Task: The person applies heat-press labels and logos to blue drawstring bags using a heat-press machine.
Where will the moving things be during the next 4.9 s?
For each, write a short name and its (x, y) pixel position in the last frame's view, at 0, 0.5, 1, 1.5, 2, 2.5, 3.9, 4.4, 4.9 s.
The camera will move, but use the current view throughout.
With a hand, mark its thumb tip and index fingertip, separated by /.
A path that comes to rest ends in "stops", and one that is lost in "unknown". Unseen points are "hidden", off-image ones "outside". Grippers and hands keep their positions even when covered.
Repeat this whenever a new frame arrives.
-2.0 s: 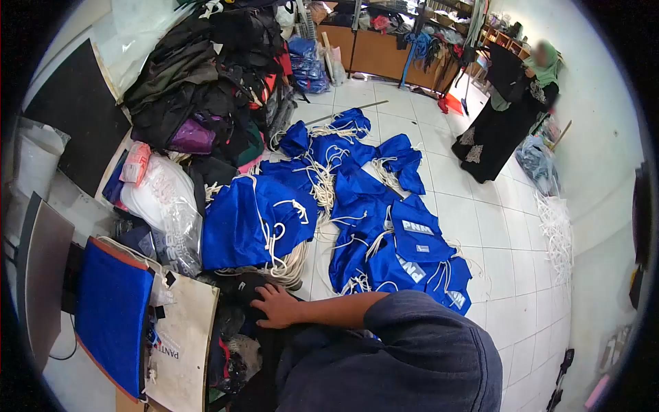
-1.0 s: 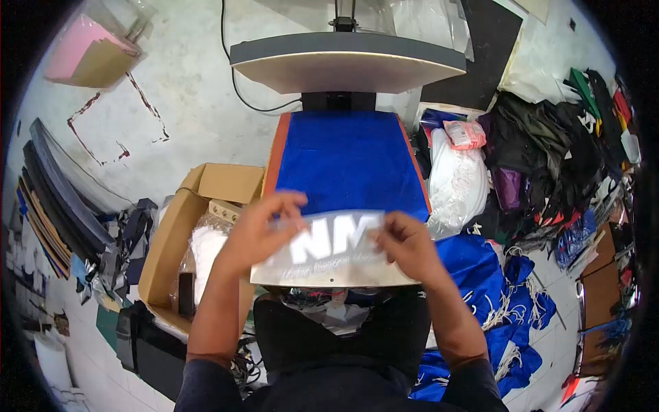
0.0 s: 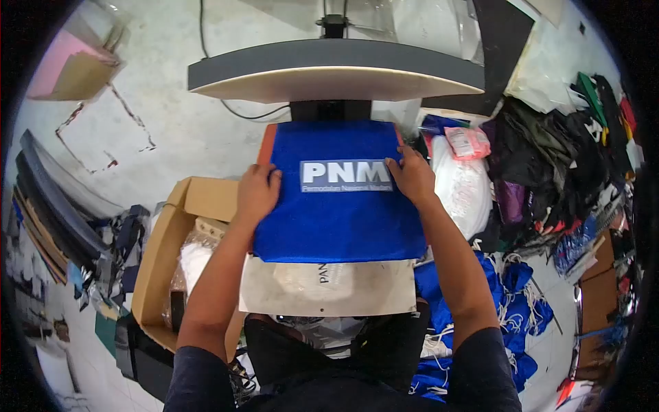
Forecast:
left hand: (281, 171)/(273, 166) (258, 151)/(255, 159) (267, 152)/(266, 154) (302, 200)/(299, 185) (308, 206)/(301, 188) (303, 205)/(295, 186) (299, 203)/(293, 187) (297, 201)/(290, 187) (170, 258)/(170, 259)
right hand: (389, 162)/(401, 153) (401, 164)/(412, 137) (405, 159)/(417, 135) (383, 202)/(391, 191) (381, 205)/(384, 189) (381, 205)/(388, 186) (381, 204)/(388, 185) (381, 203)/(388, 185) (454, 281)/(456, 273)

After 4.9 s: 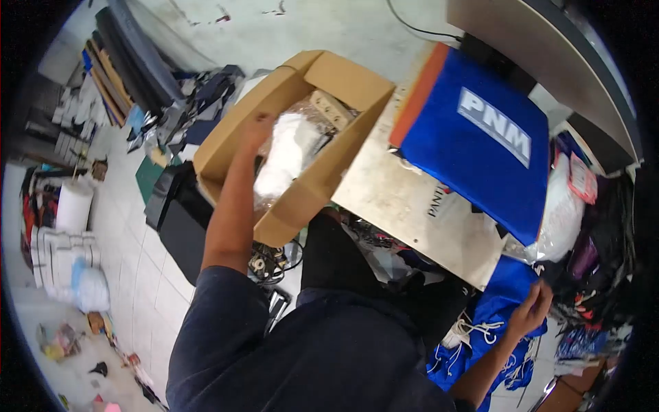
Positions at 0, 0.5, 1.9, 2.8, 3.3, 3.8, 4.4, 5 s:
small Sarwa logo transfer label: hidden hidden (514, 205) (501, 172) (498, 172) (492, 172) (488, 176) (486, 175)
left hand: (274, 116)/(271, 118) (287, 191)/(277, 169) (479, 197)/(486, 175) (484, 198)/(483, 172) (482, 199)/(483, 172) (478, 198)/(480, 173) (473, 199)/(475, 177) (473, 160)/(472, 140)
right hand: (537, 288)/(541, 282) (480, 328)/(481, 326) (520, 215)/(519, 214) (514, 203)/(521, 198) (504, 205)/(509, 194) (503, 207)/(507, 196) (501, 213)/(506, 200) (520, 198)/(530, 184)

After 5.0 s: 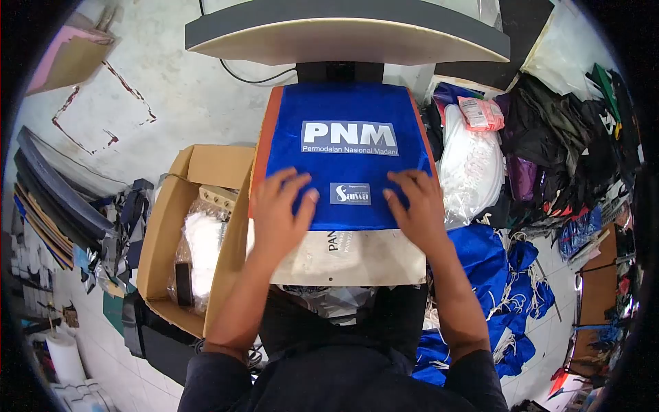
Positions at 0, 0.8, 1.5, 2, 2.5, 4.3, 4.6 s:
heat press upper plate with lever handle: (347, 31) (347, 31) (347, 31) (347, 31) (347, 31) hidden (351, 115)
left hand: (314, 198)/(306, 179) (304, 159)/(298, 146) (262, 157)/(259, 142) (191, 267)/(192, 263) (292, 161)/(289, 142) unknown
right hand: (388, 195)/(392, 176) (393, 164)/(397, 151) (404, 168)/(408, 152) unknown

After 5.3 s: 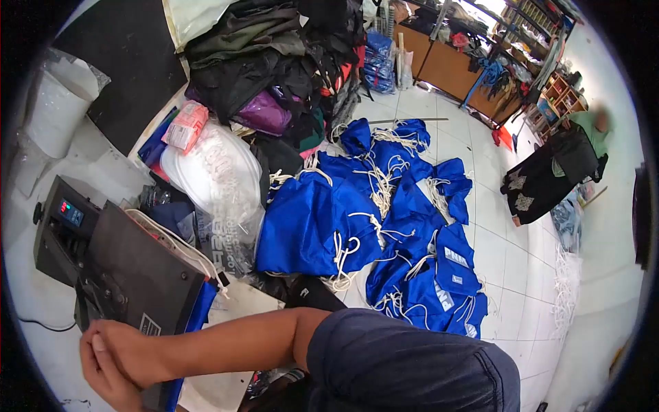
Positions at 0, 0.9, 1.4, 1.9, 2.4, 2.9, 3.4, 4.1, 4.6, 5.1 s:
heat press upper plate with lever handle: (139, 294) (133, 289) (138, 309) (138, 309) (138, 309) (138, 309) (138, 309) (134, 312) (129, 311) (125, 321)
left hand: (99, 336)/(100, 325) (156, 378)/(126, 366) (307, 408)/(299, 405) outside (309, 392)/(311, 391) (298, 382)/(299, 381) (252, 411)/(255, 410) outside outside/(141, 402) (138, 397)/(142, 386)
right hand: (115, 377)/(105, 360) (138, 365)/(118, 357) (345, 369)/(337, 356) (353, 376)/(356, 366) (310, 346)/(304, 325) (308, 343)/(305, 324) (256, 405)/(249, 393) (144, 385)/(120, 365) (143, 377)/(123, 362) (141, 391)/(115, 374)

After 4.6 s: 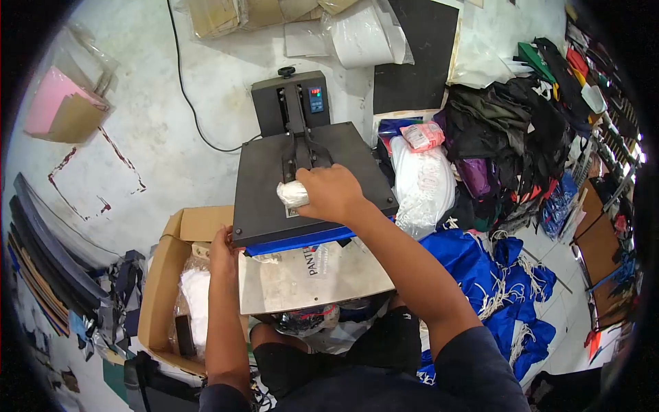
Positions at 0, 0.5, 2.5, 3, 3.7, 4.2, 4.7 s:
blue drawstring bag: (299, 242) (299, 242) (299, 242) (299, 242) (312, 187) (310, 167) (342, 145)
large PNM logo transfer sheet: hidden hidden (310, 175) (310, 175) (312, 175) (319, 165) (320, 139)
heat press upper plate with lever handle: (309, 183) (305, 183) hidden (297, 92) stops

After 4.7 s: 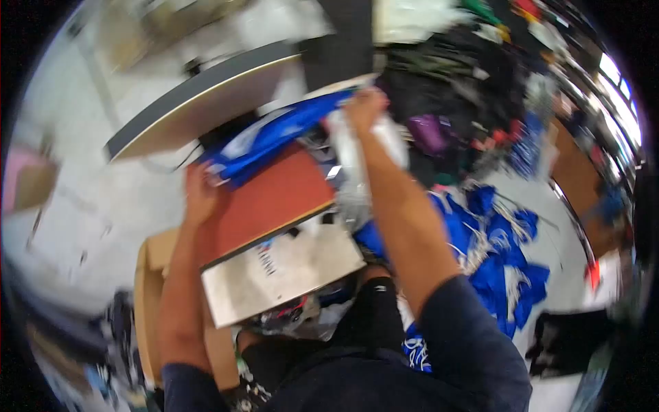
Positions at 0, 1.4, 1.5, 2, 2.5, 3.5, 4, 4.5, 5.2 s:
blue drawstring bag: (276, 134) (282, 151) (282, 152) (281, 147) (296, 143) (316, 157) (409, 177) (548, 226) (474, 393)
large PNM logo transfer sheet: (252, 134) (276, 137) (276, 137) (279, 135) (288, 138) (309, 141) hidden hidden hidden
left hand: (212, 182)/(209, 165) (189, 175)/(198, 176) (187, 177)/(195, 178) (191, 150)/(190, 144) (264, 91)/(261, 83) (380, 81)/(378, 74) unknown
right hand: (351, 99)/(352, 96) (349, 109)/(353, 109) (349, 110)/(353, 110) (367, 107)/(373, 105) (370, 132)/(373, 128) (344, 98)/(359, 92) unknown

